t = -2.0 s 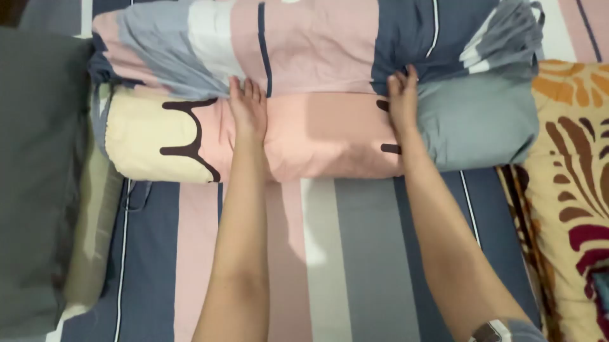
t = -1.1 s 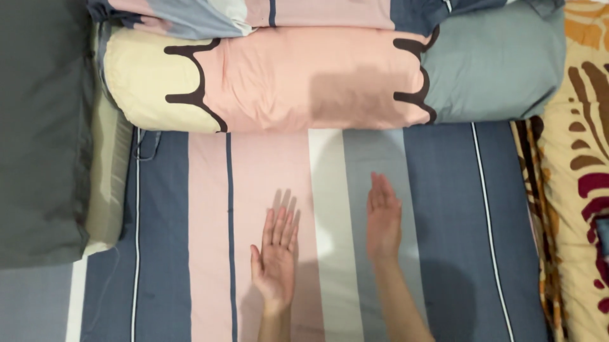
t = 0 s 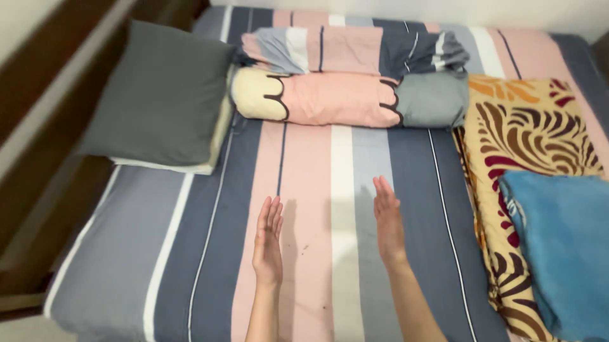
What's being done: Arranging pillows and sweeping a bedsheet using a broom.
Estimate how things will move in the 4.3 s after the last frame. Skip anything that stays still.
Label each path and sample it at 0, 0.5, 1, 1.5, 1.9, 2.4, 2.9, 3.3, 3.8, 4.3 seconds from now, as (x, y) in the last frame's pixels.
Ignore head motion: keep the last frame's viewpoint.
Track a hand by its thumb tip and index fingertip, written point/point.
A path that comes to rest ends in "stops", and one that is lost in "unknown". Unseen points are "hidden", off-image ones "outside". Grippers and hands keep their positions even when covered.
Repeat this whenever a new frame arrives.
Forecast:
left hand: (261, 228)/(269, 199) outside/(212, 288) outside outside outside unknown
right hand: (398, 199)/(383, 179) (378, 263)/(351, 232) (302, 333)/(270, 292) outside outside outside outside outside outside outside

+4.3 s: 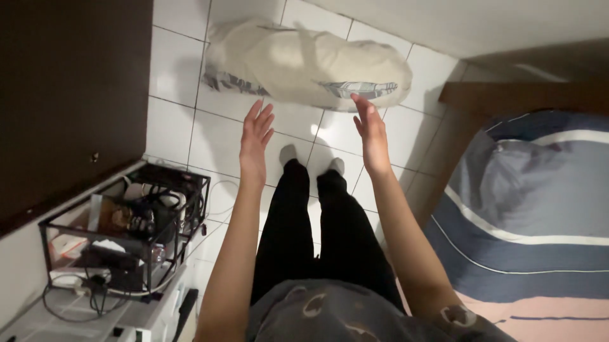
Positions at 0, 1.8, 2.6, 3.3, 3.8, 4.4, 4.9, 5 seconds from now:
cream bolster pillow with gray feather print: (306, 66) (305, 82) (295, 88) (320, 126) (353, 179) (427, 272) outside outside
left hand: (246, 124)/(260, 104) (285, 85)/(284, 91) (284, 117)/(285, 105) (290, 153)/(301, 135) (312, 200)/(332, 174) (381, 271)/(400, 250) (425, 341)/(433, 325) outside/(438, 340)
right hand: (373, 110)/(356, 99) (313, 78)/(320, 69) (320, 100)/(327, 89) (351, 127)/(366, 119) (391, 196)/(403, 189) (462, 312)/(466, 303) outside outside

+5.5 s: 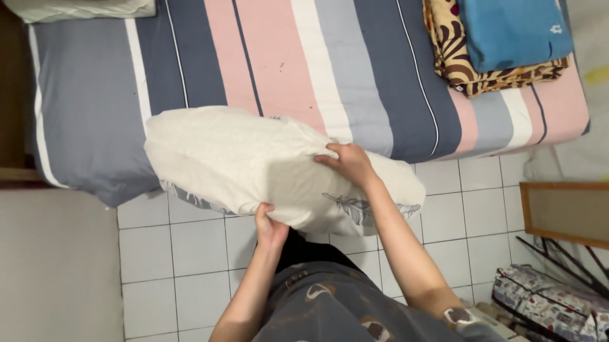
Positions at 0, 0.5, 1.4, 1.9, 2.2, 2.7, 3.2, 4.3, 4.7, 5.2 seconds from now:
cream bolster pillow with gray feather print: (283, 173) (281, 108) (322, 81) (326, 88) (328, 87) (329, 92) (339, 89) (353, 81) (346, 82) (334, 87)
left hand: (272, 207)/(277, 187) (273, 146)/(276, 139) (317, 98)/(312, 89) (256, 98)/(242, 82) (328, 94)/(325, 72) (348, 85)/(344, 65) (346, 79)/(345, 63) (395, 77)/(398, 60) (397, 78)/(398, 62) (377, 70)/(376, 57)
right hand: (315, 159)/(331, 159) (302, 85)/(319, 82) (310, 102)/(309, 78) (406, 78)/(416, 59) (368, 78)/(371, 58) (426, 55)/(427, 64) (454, 76)/(452, 79) (368, 115)/(372, 101) (445, 102)/(459, 86) (427, 74)/(429, 66)

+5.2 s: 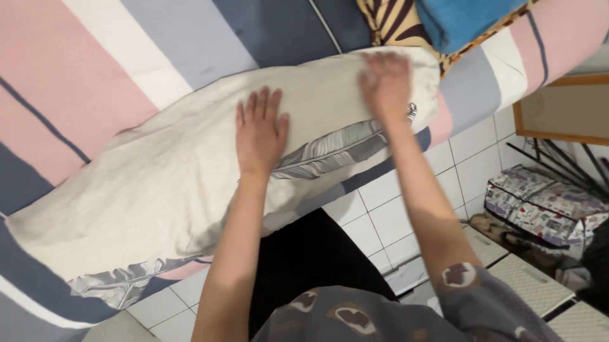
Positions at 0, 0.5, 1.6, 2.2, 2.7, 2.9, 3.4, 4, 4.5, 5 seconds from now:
cream bolster pillow with gray feather print: (233, 161) (234, 164) (208, 176) (207, 178) (230, 174) (229, 180) (197, 164) (217, 170) (212, 177) (213, 169)
left hand: (285, 115)/(276, 90) (227, 135)/(222, 116) (96, 252)/(71, 237) (174, 201)/(149, 182) (208, 124)/(199, 128) (214, 145)/(198, 148) (185, 166)/(155, 174) (232, 226)/(225, 228) (257, 164)/(230, 137) (335, 139)/(315, 104)
right hand: (365, 73)/(366, 55) (244, 140)/(230, 114) (211, 196)/(190, 170) (223, 159)/(213, 128) (249, 105)/(264, 94) (251, 131)/(273, 115) (237, 151)/(262, 116) (290, 212)/(297, 207) (297, 114)/(296, 84) (394, 79)/(412, 73)

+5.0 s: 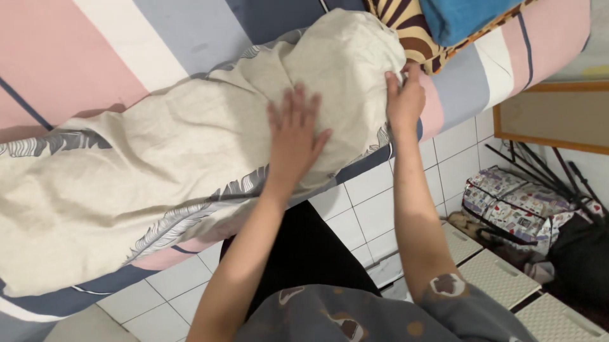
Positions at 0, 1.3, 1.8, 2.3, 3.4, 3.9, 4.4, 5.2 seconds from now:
cream bolster pillow with gray feather print: (200, 157) (179, 170) (152, 180) (142, 195) (161, 195) (132, 204) (174, 183) (197, 165)
left hand: (329, 129)/(310, 92) (197, 132)/(182, 129) (76, 204)/(49, 196) (43, 183)/(20, 189) (25, 262)/(47, 264) (193, 181)/(159, 161) (168, 167)/(142, 149) (165, 226)/(174, 205)
right hand: (388, 72)/(406, 66) (247, 146)/(233, 114) (266, 109)/(266, 78) (151, 217)/(133, 191) (320, 74)/(330, 78) (227, 154)/(212, 126) (358, 70)/(364, 50) (313, 153)/(306, 147)

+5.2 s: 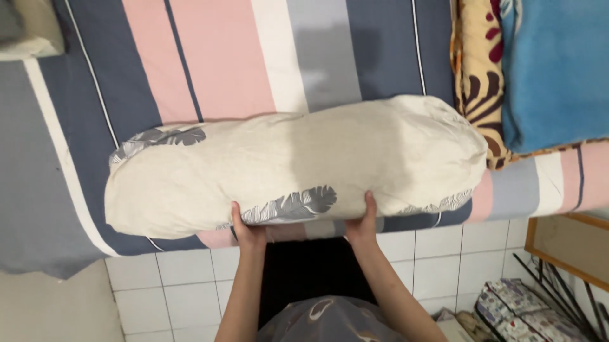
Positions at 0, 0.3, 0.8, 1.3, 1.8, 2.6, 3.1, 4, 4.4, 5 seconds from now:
cream bolster pillow with gray feather print: (297, 166) (289, 151) outside outside outside outside outside stops
left hand: (230, 206)/(238, 193) (236, 195)/(239, 189) (189, 69)/(190, 54) outside outside outside (202, 93)/(221, 86) (204, 180)/(209, 159) (172, 253)/(176, 224) outside/(46, 325)
right hand: (370, 193)/(361, 187) (364, 183)/(361, 175) (355, 56)/(352, 38) outside outside outside (313, 71)/(311, 65) (311, 136)/(300, 123) (295, 176)/(282, 155) (153, 259)/(144, 231)

